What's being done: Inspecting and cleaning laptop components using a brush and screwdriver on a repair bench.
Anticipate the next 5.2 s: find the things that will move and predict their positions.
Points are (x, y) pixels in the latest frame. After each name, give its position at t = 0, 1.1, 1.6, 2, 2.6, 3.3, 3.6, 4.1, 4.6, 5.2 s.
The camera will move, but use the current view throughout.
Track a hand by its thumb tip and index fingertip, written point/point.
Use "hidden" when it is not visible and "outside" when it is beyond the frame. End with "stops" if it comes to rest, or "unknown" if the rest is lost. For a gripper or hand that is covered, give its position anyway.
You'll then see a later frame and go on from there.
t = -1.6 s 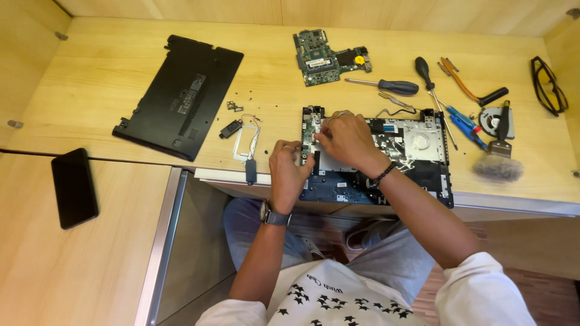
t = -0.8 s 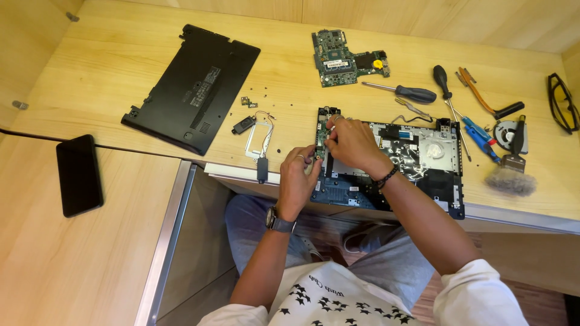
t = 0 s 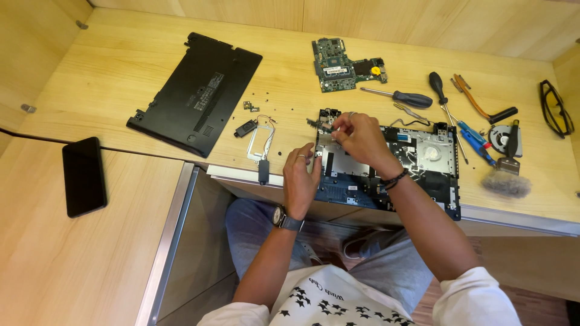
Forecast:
small green circuit board: (321, 126) (388, 184) (367, 185) (364, 184) (362, 189) (360, 190) (359, 191) (357, 192) (358, 203) (356, 205)
black-handled dusting brush: (509, 163) (509, 163) (514, 160) (579, 170) (444, 233) (442, 227) (449, 240) (435, 246) (428, 252) (427, 253)
left hand: (318, 159)/(313, 146) (393, 194)/(391, 168) (362, 190)/(364, 161) (360, 188)/(363, 170) (371, 201)/(368, 177) (370, 195)/(376, 187) (389, 211)/(392, 211) (365, 201)/(367, 183) (363, 209)/(366, 190) (352, 219)/(369, 204)
right hand: (335, 137)/(332, 131) (395, 191)/(398, 188) (501, 169)/(530, 168) (560, 176)/(578, 171) (399, 218)/(414, 213) (400, 208)/(423, 211) (406, 212)/(429, 217) (397, 223)/(414, 228) (388, 241)/(406, 239) (388, 237)/(408, 236)

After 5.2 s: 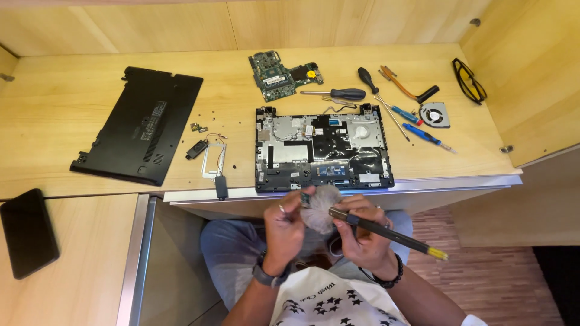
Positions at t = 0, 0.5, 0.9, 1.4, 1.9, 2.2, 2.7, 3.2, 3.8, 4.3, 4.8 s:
small green circuit board: (305, 198) (305, 194) (291, 188) (275, 181) (261, 174) (266, 189) (298, 191) (304, 191) (311, 191) (308, 193) (305, 194)
black-handled dusting brush: (372, 226) (385, 240) (377, 231) (376, 221) (412, 175) (416, 190) (430, 199) (385, 206) (378, 202) (387, 212) (371, 209)
left hand: (306, 212)/(314, 194) (302, 198)/(306, 182) (325, 218)/(331, 195) (319, 216)/(332, 209) (260, 175)/(256, 160) (266, 191)/(261, 174) (298, 196)/(291, 177) (323, 199)/(330, 193) (310, 192)/(314, 179) (323, 203)/(330, 205) (308, 196)/(306, 181)
right hand: (335, 221)/(350, 215) (346, 226)/(364, 222) (339, 224)/(356, 217) (339, 214)/(353, 208) (394, 184)/(397, 171) (400, 194)/(395, 188) (399, 200)/(411, 191) (352, 200)/(356, 191) (347, 201)/(349, 188) (353, 207)/(358, 197) (342, 207)/(344, 196)

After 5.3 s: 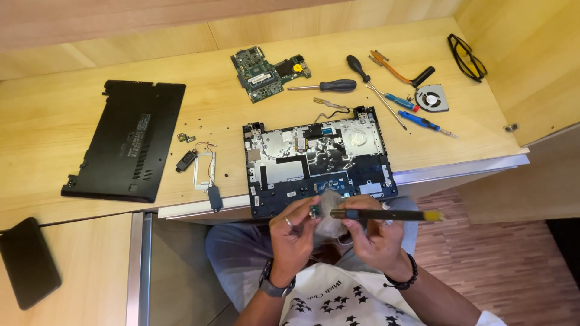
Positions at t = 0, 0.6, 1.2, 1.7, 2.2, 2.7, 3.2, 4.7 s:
small green circuit board: (314, 211) (295, 204) (306, 201) (308, 200) (310, 199) (313, 199) hidden (311, 202)
black-handled dusting brush: (373, 215) (361, 210) (386, 219) (357, 232) (372, 194) (383, 210) (365, 226) (375, 222)
left hand: (320, 214)/(318, 197) (302, 206)/(296, 191) (308, 202)/(310, 178) (304, 208)/(316, 195) (297, 206)/(305, 188) (298, 207)/(303, 188) (307, 204)/(314, 186) (308, 207)/(306, 199)
right hand: (343, 222)/(346, 210) (333, 211)/(337, 206) (351, 210)/(366, 204) (331, 223)/(334, 218) (351, 188)/(357, 184) (355, 201)/(370, 200) (335, 216)/(338, 210) (355, 207)/(357, 207)

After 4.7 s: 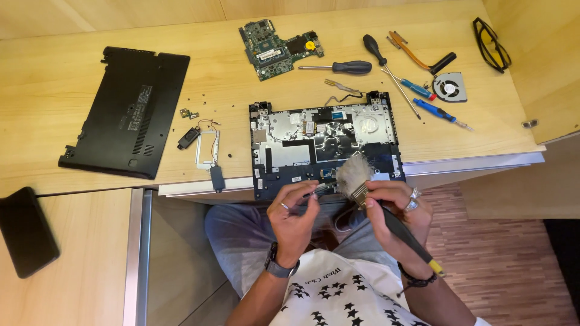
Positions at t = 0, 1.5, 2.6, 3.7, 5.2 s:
small green circuit board: (319, 189) (289, 159) (256, 130) (275, 159) (295, 129)
black-handled dusting brush: (385, 215) (391, 108) (382, 134) (319, 105) (322, 96)
left hand: (316, 194)/(314, 186) (282, 168)/(284, 162) (238, 138)/(249, 127) (268, 150)/(267, 144) (300, 144)/(293, 134)
right hand: (365, 197)/(367, 198) (369, 105)/(377, 112) (357, 138)/(355, 133) (309, 127)/(304, 112) (314, 98)/(323, 102)

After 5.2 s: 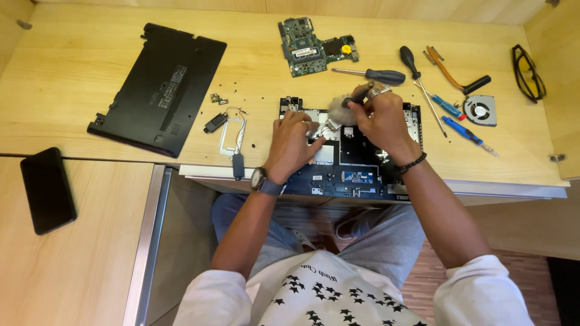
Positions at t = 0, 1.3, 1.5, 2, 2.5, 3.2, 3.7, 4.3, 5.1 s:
small green circuit board: (319, 129) (274, 81) (268, 75) (271, 76) (273, 76) stops
black-handled dusting brush: (354, 100) (477, 182) (466, 203) (416, 184) (418, 193) (417, 191) (398, 166) (399, 165) (400, 153)
green laptop motherboard: (312, 48) (312, 48) (316, 50) (317, 74) (312, 76) stops
pair of wired black speakers: (228, 144) (228, 144) (228, 144) (228, 144) (228, 144) (228, 144) (228, 144) (228, 144) (97, 242)
left hand: (322, 143)/(317, 133) (277, 54)/(265, 43) (313, 67)/(308, 49) (309, 92)/(310, 75) (271, 86)/(261, 78) (262, 77)/(245, 75) (47, 180)/(5, 195) outside (101, 252)/(77, 243)
right hand: (345, 100)/(354, 105) (469, 177)/(471, 178) (465, 199)/(476, 201) (412, 181)/(420, 182) (416, 189)/(426, 190) (411, 186)/(422, 187) (391, 166)/(395, 161) (391, 163)/(397, 159) (391, 153)/(392, 149)

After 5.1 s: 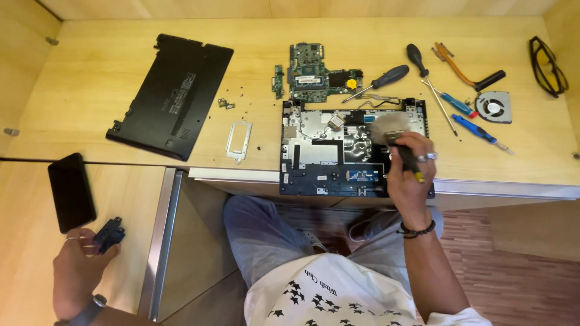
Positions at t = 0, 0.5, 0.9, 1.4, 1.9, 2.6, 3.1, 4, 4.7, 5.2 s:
black-handled dusting brush: (402, 149) (386, 145) (422, 139) (388, 143) (395, 144) (416, 128) (412, 133) (389, 141) (408, 137) (408, 143)
pair of wired black speakers: (109, 235) (106, 210) (230, 123) stops
black smartphone: (72, 192) (72, 192) (72, 192) (72, 192) (72, 192) (72, 192) (66, 189) (28, 195) (23, 190) (25, 183)
left hand: (118, 248)/(97, 238) (114, 223)/(107, 226) (232, 130)/(224, 127) (238, 129)/(225, 126) (231, 130)/(220, 122) (56, 200)/(20, 228) (88, 195)/(58, 217) (25, 195)/(9, 185) (26, 196)/(5, 188) (10, 198)/(28, 177)
right hand: (394, 148)/(394, 145) (376, 146)/(374, 142) (415, 138)/(415, 134) (381, 143)/(378, 140) (387, 143)/(386, 142) (412, 129)/(412, 123) (404, 135)/(405, 128) (383, 140)/(382, 136) (401, 135)/(400, 132) (400, 141)/(400, 136)

